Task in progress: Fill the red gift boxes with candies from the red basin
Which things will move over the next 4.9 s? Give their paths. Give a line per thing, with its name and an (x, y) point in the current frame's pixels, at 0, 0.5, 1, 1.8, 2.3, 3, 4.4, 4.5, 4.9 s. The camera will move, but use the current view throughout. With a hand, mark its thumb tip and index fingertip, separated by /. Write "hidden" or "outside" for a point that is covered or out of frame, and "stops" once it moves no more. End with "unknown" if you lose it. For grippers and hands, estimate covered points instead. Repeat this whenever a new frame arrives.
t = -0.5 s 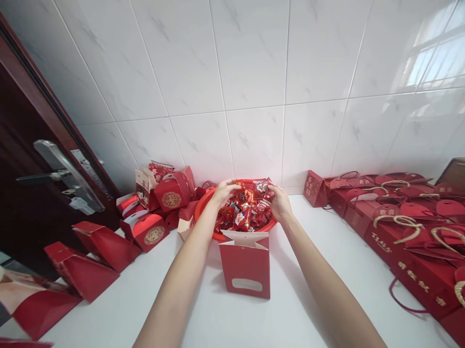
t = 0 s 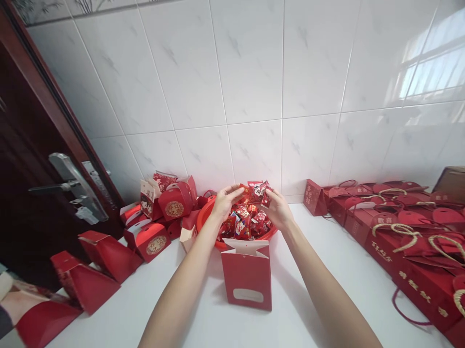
red gift box with window: (248, 276) (248, 276) (250, 269) (251, 272) (251, 273) (250, 272) (243, 256) stops
bunch of red wrapped candies: (257, 192) (261, 188) (263, 201) (245, 228) (243, 231) hidden (243, 281) (243, 277) (244, 275)
left hand: (245, 190)/(241, 187) (242, 199)/(240, 192) (242, 242)/(248, 241) (244, 260)/(248, 247) (244, 260)/(250, 242) (244, 261)/(250, 239) (233, 225)/(234, 218) (231, 221)/(231, 216) (231, 220)/(231, 218)
right hand: (264, 189)/(265, 190) (268, 184)/(267, 182) (265, 197)/(264, 194) (247, 227)/(255, 231) (243, 234)/(241, 237) (242, 245)/(239, 247) (252, 226)/(261, 227) (251, 221)/(257, 223) (251, 213)/(255, 222)

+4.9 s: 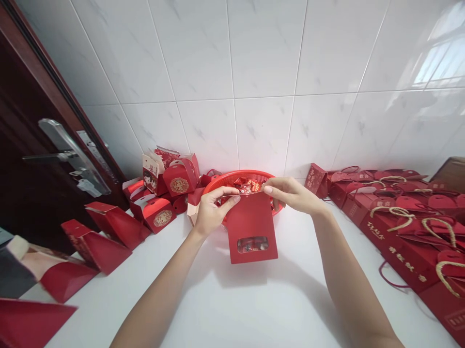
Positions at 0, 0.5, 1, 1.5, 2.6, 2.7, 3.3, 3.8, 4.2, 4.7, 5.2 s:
red gift box with window: (251, 228) (261, 226) (262, 229) (307, 200) (332, 194) stops
gift box with cartoon couple: (193, 212) (193, 212) (193, 212) (193, 212) (193, 212) (193, 212) (193, 212) (193, 212) (193, 225) (202, 229) (222, 227)
bunch of red wrapped candies: (253, 245) (264, 241) (265, 242) (305, 214) hidden hidden hidden hidden hidden hidden hidden
left hand: (240, 196)/(239, 194) (245, 208)/(246, 195) (251, 206)/(251, 207) (252, 206)/(255, 205) (254, 213)/(255, 214) (254, 213)/(255, 214) (254, 212)/(255, 213) (193, 212)/(196, 208) (189, 221)/(191, 225) (219, 198)/(209, 212) (221, 209)/(215, 212)
right hand: (262, 189)/(263, 199) (264, 198)/(264, 198) (266, 203)/(265, 205) (318, 176)/(314, 179) (338, 185)/(335, 180) (336, 184)/(336, 180) (331, 165)/(330, 163) (263, 189)/(261, 193) (247, 208)/(244, 211) (220, 242)/(227, 218) (251, 209)/(237, 207)

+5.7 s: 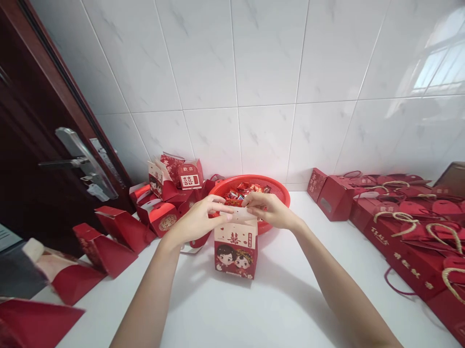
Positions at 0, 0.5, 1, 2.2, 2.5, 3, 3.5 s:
left hand: (232, 218)/(235, 214) (236, 236)/(237, 234) (240, 205)/(241, 205) (253, 204)/(253, 206) (261, 214)/(255, 211) (268, 215)/(261, 211) (263, 197)/(257, 199)
right hand: (248, 207)/(244, 209) (269, 202)/(262, 198) (265, 209)/(265, 209) (268, 183)/(269, 182) (271, 181)/(270, 182) (273, 181)/(271, 180) (277, 177)/(275, 180)

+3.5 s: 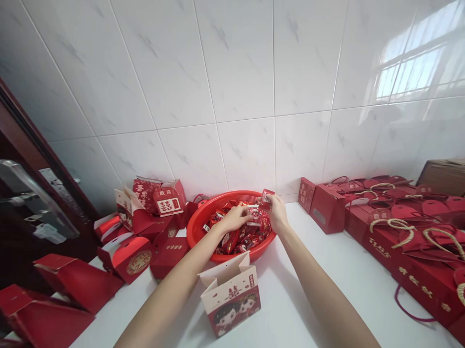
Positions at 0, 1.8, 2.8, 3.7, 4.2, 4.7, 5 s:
bunch of red wrapped candies: (266, 200) (263, 198) (255, 204) (261, 201) stops
right hand: (265, 194)/(263, 197) (262, 193)/(261, 196) (252, 201)/(252, 201) (257, 197)/(258, 197) stops

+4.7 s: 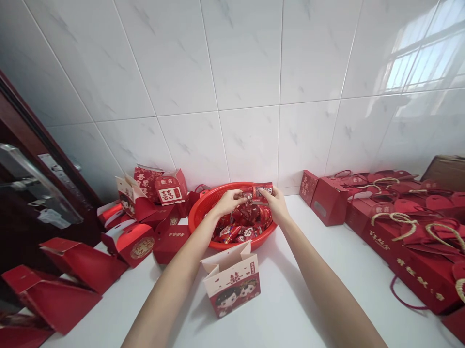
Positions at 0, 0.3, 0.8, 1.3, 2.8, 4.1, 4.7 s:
gift box with cartoon couple: (232, 282) (232, 282) (232, 282) (232, 282) (232, 282) (243, 281) (244, 279)
bunch of red wrapped candies: (263, 191) (262, 192) (265, 191) (265, 191) (261, 191) (240, 247) (239, 243)
left hand: (251, 200)/(244, 202) (249, 196)/(243, 199) (244, 192)/(240, 195) (248, 191)/(246, 189) (212, 216)/(216, 223) (241, 294)/(242, 237) (240, 291)/(241, 238)
right hand: (259, 188)/(259, 188) (258, 187)/(259, 188) (265, 183)/(265, 184) (265, 183)/(263, 183) (264, 187)/(264, 188) (240, 251)/(242, 252) (238, 250)/(247, 255)

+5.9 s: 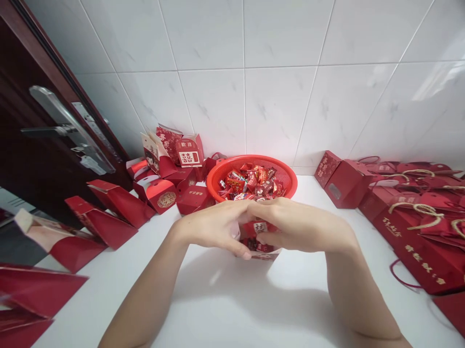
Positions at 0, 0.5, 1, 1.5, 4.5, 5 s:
gift box with cartoon couple: (259, 246) (255, 232) (251, 222) (258, 227) (383, 212) (383, 212)
left hand: (254, 259)/(266, 217) (249, 217)/(260, 205) (237, 183)/(245, 167) (243, 192)/(252, 182) unknown
right hand: (264, 235)/(253, 235) (269, 209)/(260, 203) (267, 202)/(252, 181) (277, 199)/(267, 185) (412, 185)/(407, 191) (464, 180)/(438, 180)

